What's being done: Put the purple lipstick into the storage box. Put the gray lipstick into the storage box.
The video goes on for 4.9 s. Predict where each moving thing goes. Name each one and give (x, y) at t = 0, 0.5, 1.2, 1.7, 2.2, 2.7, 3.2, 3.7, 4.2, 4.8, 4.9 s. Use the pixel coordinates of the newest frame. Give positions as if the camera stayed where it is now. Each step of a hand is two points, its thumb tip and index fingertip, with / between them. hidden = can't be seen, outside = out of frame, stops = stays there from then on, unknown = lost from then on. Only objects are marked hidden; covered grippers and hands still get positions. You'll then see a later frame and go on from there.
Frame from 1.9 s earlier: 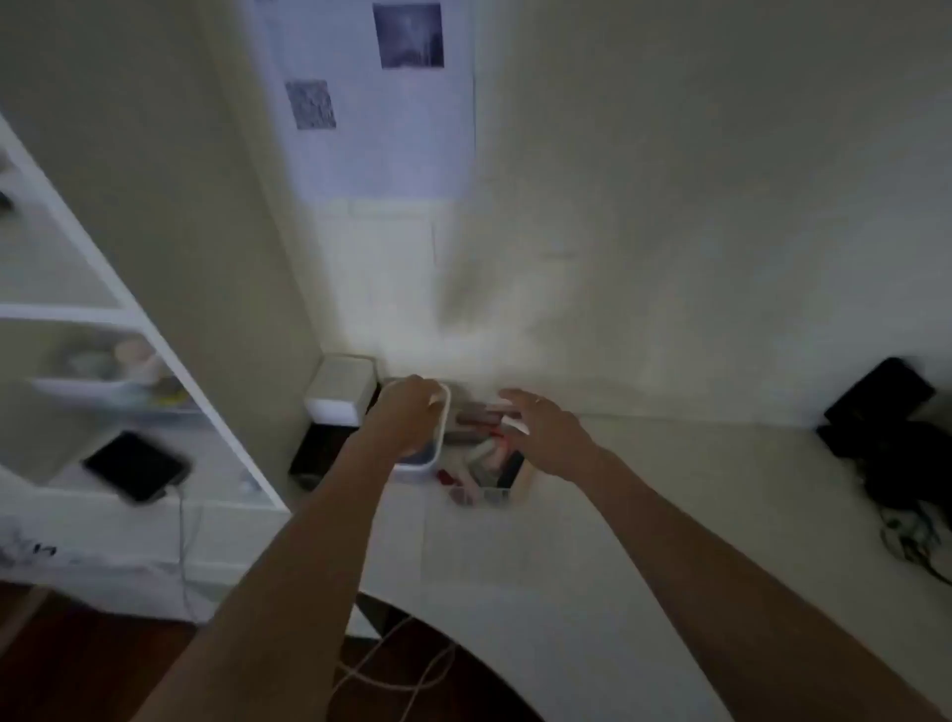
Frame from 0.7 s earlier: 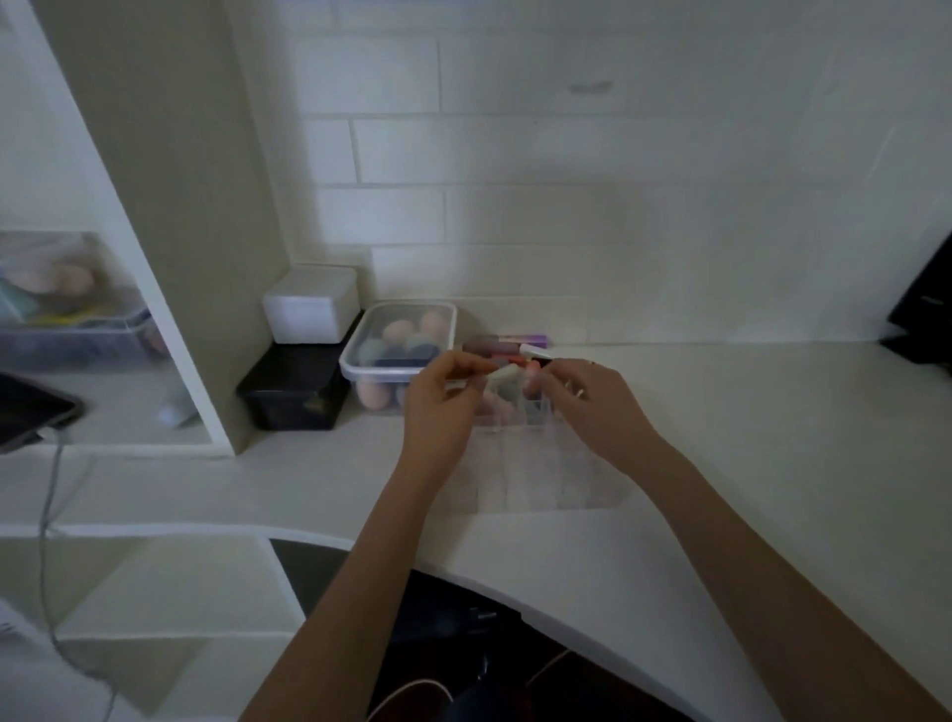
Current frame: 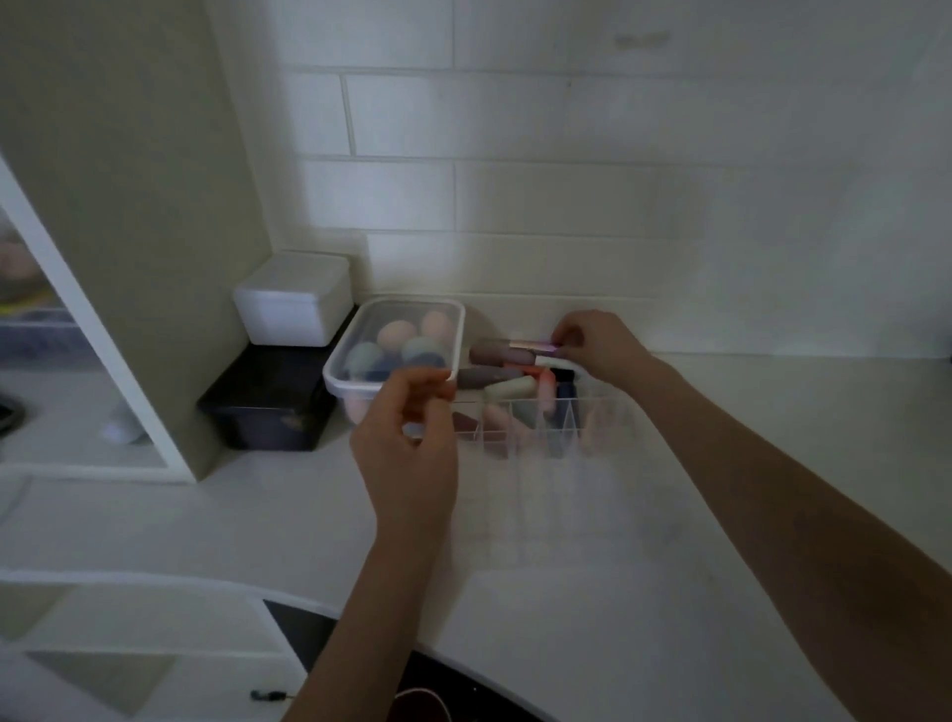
metallic purple lipstick: (534, 347) (566, 311) (506, 358) (482, 401) (477, 388) stops
lavender-gray rounded lipstick: (486, 378) (486, 378) (486, 378) (486, 378) (486, 378) (486, 378) (497, 374) (515, 317) (549, 333) (502, 385) (495, 410)
left hand: (432, 397)/(451, 376) (433, 387)/(448, 360) (412, 375)/(434, 364) (401, 385)/(418, 388) (432, 395)/(439, 401) (427, 392)/(435, 398) (427, 394)/(433, 394) (436, 367)/(428, 322) (535, 385)/(513, 348) (442, 385)/(431, 379) (428, 389)/(420, 381)
right hand: (557, 353)/(558, 346) (599, 281)/(589, 270) (512, 307)/(526, 303) (484, 340)/(487, 354) (586, 336)/(580, 333) (523, 390)/(521, 377) (509, 372)/(512, 366) (542, 302)/(548, 279) (590, 302)/(572, 289) (512, 368)/(523, 352) (501, 393)/(501, 379)

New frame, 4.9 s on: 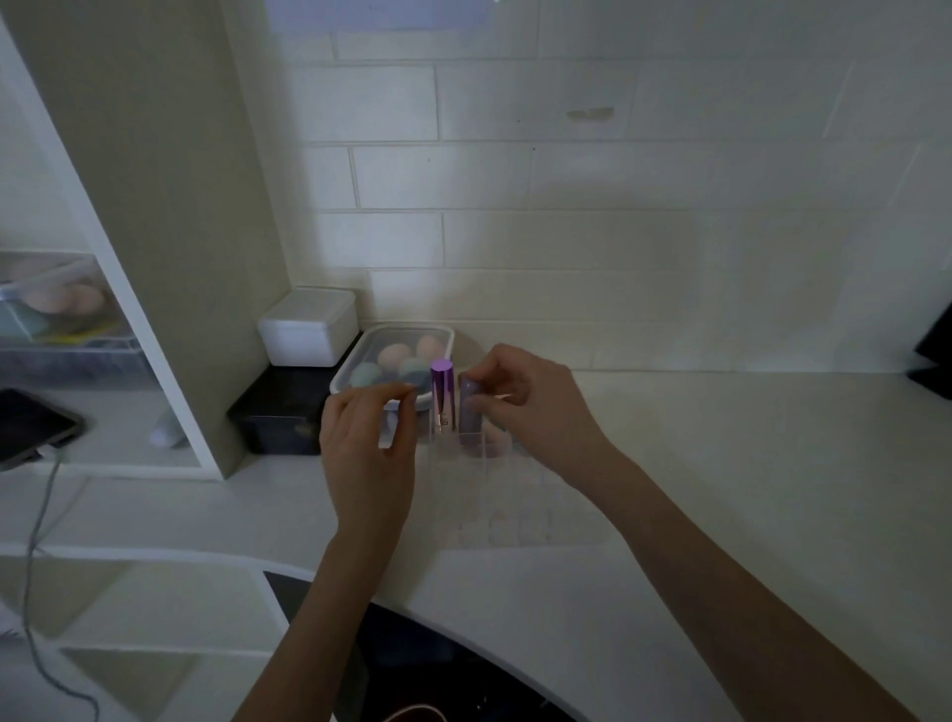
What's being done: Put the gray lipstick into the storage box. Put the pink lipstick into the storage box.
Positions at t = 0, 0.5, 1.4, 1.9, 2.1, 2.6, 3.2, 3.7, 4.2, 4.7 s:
blue-gray rounded lipstick: (501, 415) (501, 415) (504, 340) (529, 363) (534, 374) (518, 383) (496, 415) stops
mauve-pink rounded lipstick: (482, 376) (482, 376) (482, 376) (482, 376) (482, 376) (482, 376) (482, 376) (487, 376) (498, 336) (565, 380)
left hand: (411, 396)/(406, 390) (398, 392)/(397, 383) (429, 381)/(418, 347) (516, 418)/(520, 375) (515, 430)/(520, 390) (437, 402)/(449, 394) (396, 391)/(402, 385) (392, 388)/(409, 377) (410, 357)/(409, 331) (547, 432)/(560, 358)
right hand: (474, 401)/(472, 388) (497, 390)/(507, 385) (510, 330)/(511, 325) (536, 339)/(527, 318) (537, 354)/(542, 337) (509, 360)/(551, 352) (529, 323)/(525, 337) (493, 373)/(507, 378) (518, 309)/(518, 310) (579, 329)/(588, 347)

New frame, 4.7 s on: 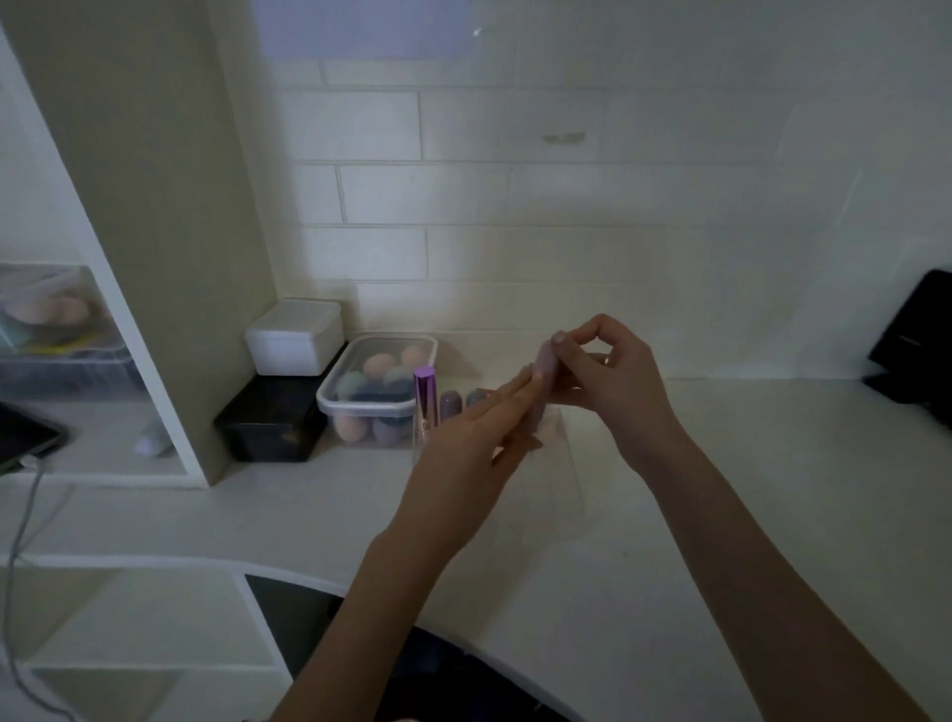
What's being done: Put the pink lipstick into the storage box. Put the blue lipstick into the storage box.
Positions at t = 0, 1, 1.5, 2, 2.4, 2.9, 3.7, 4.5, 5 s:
mauve-pink rounded lipstick: (540, 384) (540, 383) (505, 419) stops
pale peach rounded lipstick: (552, 429) (552, 429) (552, 429) (552, 429) (554, 429) (570, 371) (539, 402) (529, 418) (529, 418)
left hand: (525, 434)/(536, 364) (472, 422)/(475, 404) (398, 435)/(403, 420) (360, 409)/(366, 389) (363, 408)/(370, 391) (374, 414)/(378, 401) (551, 454)/(531, 397) (477, 447)/(476, 443) (478, 450)/(482, 449)
right hand: (553, 338)/(562, 353) (547, 347)/(543, 340) (504, 392)/(507, 384) (570, 355)/(565, 350) (549, 436)/(544, 405) (555, 381)/(558, 355) (543, 390)/(521, 351) (531, 378)/(518, 381) (544, 419)/(524, 408)

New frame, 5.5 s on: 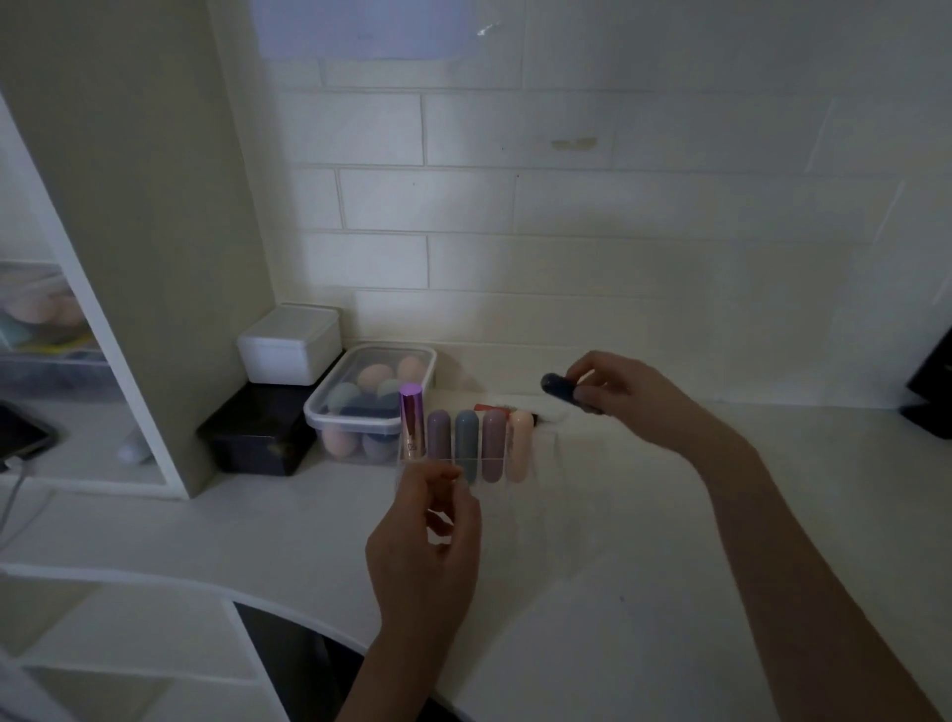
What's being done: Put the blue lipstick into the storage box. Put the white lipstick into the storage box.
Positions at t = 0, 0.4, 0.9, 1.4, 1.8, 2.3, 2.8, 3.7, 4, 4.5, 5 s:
navy blue rounded lipstick: (571, 393) (549, 415) (532, 429) (546, 410) (550, 444) stops
slim white lipstick: (552, 418) hidden hidden hidden hidden hidden hidden (548, 372) (545, 412) (535, 421) (469, 393)
small salmon-pink lip tube: hidden hidden hidden (581, 455) (581, 455) (614, 467) hidden hidden hidden hidden hidden
left hand: (469, 485)/(470, 480) (528, 449)/(513, 403) (558, 484)/(533, 455) (520, 480)/(529, 470) (516, 487)/(524, 477) (515, 488)/(527, 473) (522, 489)/(522, 473) (513, 469)/(507, 441) (514, 463)/(503, 414) (530, 484)/(507, 436) (380, 446)/(368, 418)
right hand: (572, 392)/(570, 387) (544, 421)/(521, 392) (527, 396)/(502, 382) (535, 391)/(530, 372) (535, 432)/(540, 414) (582, 443)/(596, 431) (536, 447)/(537, 456) (576, 343)/(562, 362) (546, 356)/(552, 360) (539, 342)/(537, 377) (485, 367)/(496, 359)

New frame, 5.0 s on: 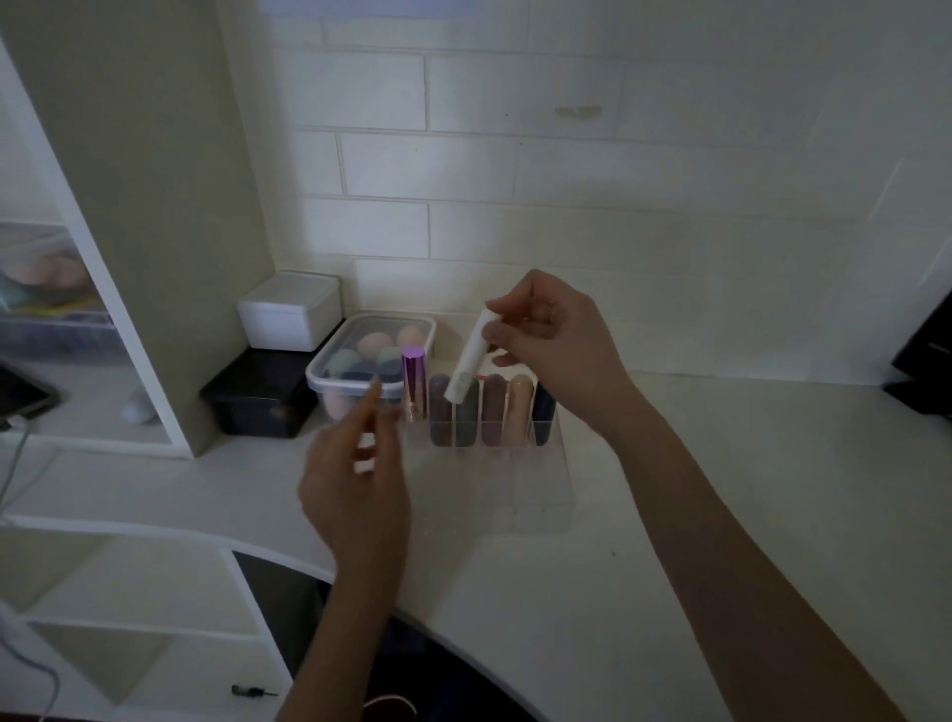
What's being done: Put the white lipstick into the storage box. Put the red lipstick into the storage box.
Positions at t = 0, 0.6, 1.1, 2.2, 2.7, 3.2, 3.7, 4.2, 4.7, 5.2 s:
slim white lipstick: (472, 356) (408, 433) (440, 436) stops
coral-red lip gloss with black cap: (493, 376) (493, 376) (493, 376) (493, 376) hidden hidden hidden (502, 385) (506, 388) (525, 328)
left hand: (385, 404)/(372, 377) (382, 408)/(392, 396) (419, 411)/(437, 423) (439, 412)/(433, 418) (440, 420)/(425, 428) (441, 414)/(432, 424) (439, 406)/(428, 415) (443, 407)/(428, 416) (442, 409)/(429, 411) (434, 422)/(418, 438)
right hand: (487, 331)/(498, 322) (415, 389)/(420, 389) (532, 346)/(517, 389) (498, 381)/(481, 375) (482, 385)/(471, 379) (494, 393)/(480, 382) (512, 392)/(493, 391) (501, 390)/(494, 373) (503, 392)/(506, 386) (537, 319)/(522, 304)

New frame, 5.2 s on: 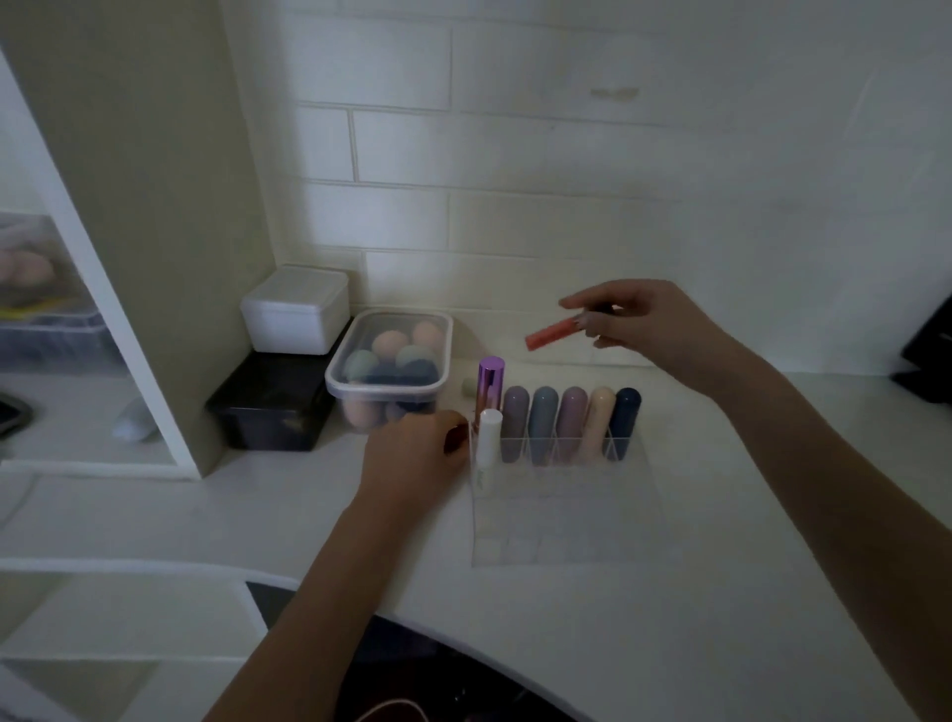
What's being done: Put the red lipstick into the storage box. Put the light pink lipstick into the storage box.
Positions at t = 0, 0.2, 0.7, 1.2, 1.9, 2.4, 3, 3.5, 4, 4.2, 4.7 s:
coral-red lip gloss with black cap: (565, 327) (570, 343) (521, 458) stops
dark red lipstick with gold band: (457, 436) (455, 437) (454, 443) (416, 361) (461, 383) (579, 409) (545, 457) stops
pale green lipstick: (470, 389) hidden hidden hidden hidden hidden hidden hidden hidden (503, 391) (634, 337)
left hand: (466, 429)/(450, 448) (465, 438)/(454, 442) (454, 440)/(443, 452) (395, 398)/(392, 386) (446, 408)/(425, 399) (447, 432)/(440, 408) (431, 423)/(449, 401) (479, 427)/(487, 456) (484, 442)/(491, 443) (476, 427)/(476, 423) (454, 386)/(439, 388)
right hand: (579, 318)/(564, 302) (582, 329)/(585, 299) (512, 447)/(511, 420) (542, 359)/(534, 344) (476, 363)/(484, 356) (592, 393)/(609, 379) (551, 427)/(562, 427) (549, 405)/(516, 381) unknown

